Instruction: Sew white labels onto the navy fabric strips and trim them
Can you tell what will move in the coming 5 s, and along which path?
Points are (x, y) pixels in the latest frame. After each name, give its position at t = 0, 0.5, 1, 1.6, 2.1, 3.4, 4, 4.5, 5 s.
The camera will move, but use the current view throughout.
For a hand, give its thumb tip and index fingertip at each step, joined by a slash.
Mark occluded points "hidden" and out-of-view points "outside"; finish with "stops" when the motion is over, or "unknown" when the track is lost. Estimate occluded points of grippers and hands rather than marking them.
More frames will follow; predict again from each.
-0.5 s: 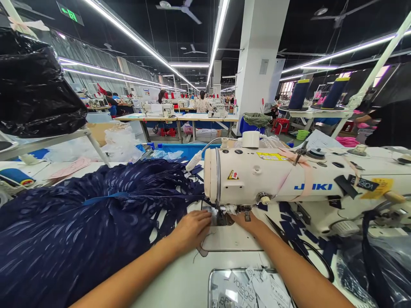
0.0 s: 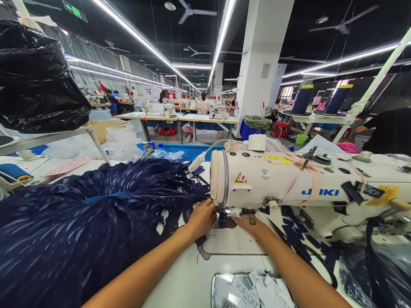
navy fabric strip: (222, 222) (223, 221) (223, 222) (222, 220) (221, 220) (221, 219) (222, 220) (222, 221) (190, 226)
left hand: (212, 214)/(215, 215) (209, 217)/(214, 222) (213, 211)/(215, 215) (213, 210)/(217, 214) (213, 209)/(216, 215) (213, 209)/(216, 215) (214, 209)/(216, 215) (210, 208)/(216, 210) (202, 205)/(208, 203)

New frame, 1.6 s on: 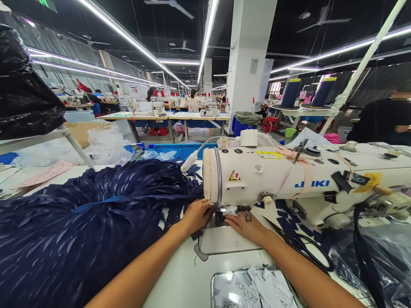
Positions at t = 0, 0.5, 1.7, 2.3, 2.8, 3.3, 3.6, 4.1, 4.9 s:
black-handled scissors: (299, 245) (299, 245) (299, 245) (299, 245) (299, 245) (299, 245) (299, 245) (290, 244) (254, 266)
navy fabric strip: (218, 219) (218, 219) (217, 219) (218, 219) (219, 220) (186, 228) (178, 227) (197, 241) (201, 240)
left hand: (209, 210)/(213, 214) (209, 209)/(212, 215) (209, 209)/(213, 215) (209, 209)/(213, 215) (206, 208)/(212, 210) (198, 206)/(203, 203) (185, 206)/(191, 207) (196, 242)/(198, 247) (200, 242)/(200, 246)
right hand: (228, 222)/(222, 220) (227, 221)/(223, 217) (224, 218)/(224, 215) (231, 220)/(221, 217) (229, 216)/(225, 216) (231, 214)/(227, 217) (255, 225)/(249, 229) (303, 252)/(296, 250) (244, 272)/(262, 275)

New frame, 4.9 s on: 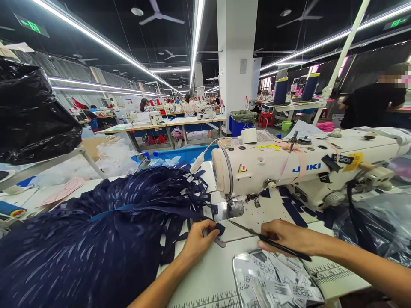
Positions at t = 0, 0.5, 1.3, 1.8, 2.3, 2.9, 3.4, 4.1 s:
black-handled scissors: (267, 240) (254, 243) (254, 241) (245, 261) (241, 257) (239, 257) (211, 270) (226, 294)
navy fabric strip: (218, 228) (218, 229) (203, 243) (199, 267) (202, 284) (187, 272) (193, 286) (182, 274)
left hand: (218, 230)/(219, 233) (218, 230)/(220, 234) (205, 240)/(206, 244) (201, 263)/(206, 268) (193, 264)/(197, 268) (182, 267)/(186, 268) (188, 278)/(189, 287) (168, 285)/(163, 290)
right hand: (260, 247)/(275, 248) (246, 249)/(260, 249) (255, 248)/(261, 245) (250, 268)/(252, 259) (243, 264)/(246, 255) (232, 265)/(242, 263) (189, 292)/(205, 266) outside

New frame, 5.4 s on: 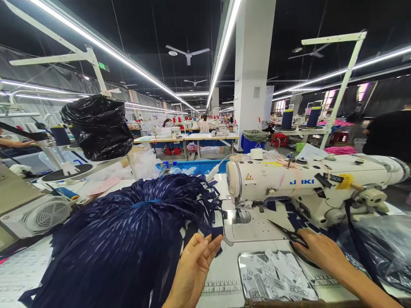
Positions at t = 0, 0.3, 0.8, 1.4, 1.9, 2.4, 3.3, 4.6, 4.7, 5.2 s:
navy fabric strip: (216, 234) (226, 237) (236, 223) (242, 220) (240, 220) stops
left hand: (210, 242)/(204, 246) (236, 264)/(231, 256) (223, 231)/(229, 222) (241, 229)/(243, 235) (237, 232)/(245, 221) (235, 235)/(245, 220) (239, 234)/(243, 219) (234, 227)/(241, 216) stops
right hand: (298, 239)/(300, 242) (258, 243)/(247, 238) (247, 226)/(246, 234) (251, 225)/(248, 228) (251, 220)/(244, 221) (252, 218)/(242, 217) (250, 215)/(240, 215) (254, 217)/(241, 210) (254, 218)/(242, 210) (252, 215)/(245, 216)

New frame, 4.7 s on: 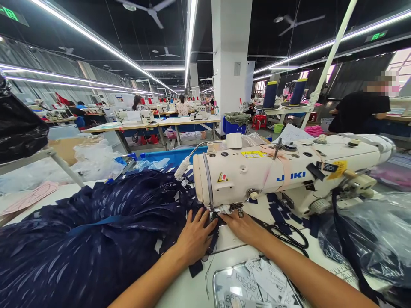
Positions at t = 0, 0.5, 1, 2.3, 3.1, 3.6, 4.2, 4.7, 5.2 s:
black-handled scissors: (280, 233) (280, 233) (280, 233) (234, 263) (245, 270) (240, 279) (264, 248) (267, 240) (242, 274)
navy fabric strip: (215, 224) (215, 224) (179, 288) (184, 273) (187, 281) (190, 282) (148, 298) outside outside
left hand: (207, 237)/(217, 220) (208, 240)/(217, 223) outside (184, 273)/(183, 267) (188, 284)/(186, 284) (190, 287)/(187, 288) (148, 303)/(153, 295) outside outside
right hand: (233, 220)/(219, 213) (230, 219)/(222, 220) (234, 301)/outside (239, 268)/(240, 262) (254, 274)/(250, 265) (258, 285)/(242, 268) (269, 249)/(269, 244) (271, 242)/(272, 240) (250, 284)/(246, 267)

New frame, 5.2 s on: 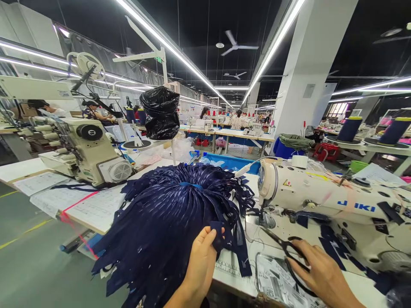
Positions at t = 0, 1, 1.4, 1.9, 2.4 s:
black-handled scissors: (287, 247) (248, 240) (250, 240) (291, 249) hidden
left hand: (218, 229)/(217, 230) (216, 234)/(213, 234) (216, 234)/(212, 234) (215, 233)/(213, 236) (224, 236)/(223, 243)
right hand: (292, 256)/(290, 247) (250, 247)/(249, 238) (252, 245)/(251, 235) (289, 254)/(292, 255) unknown

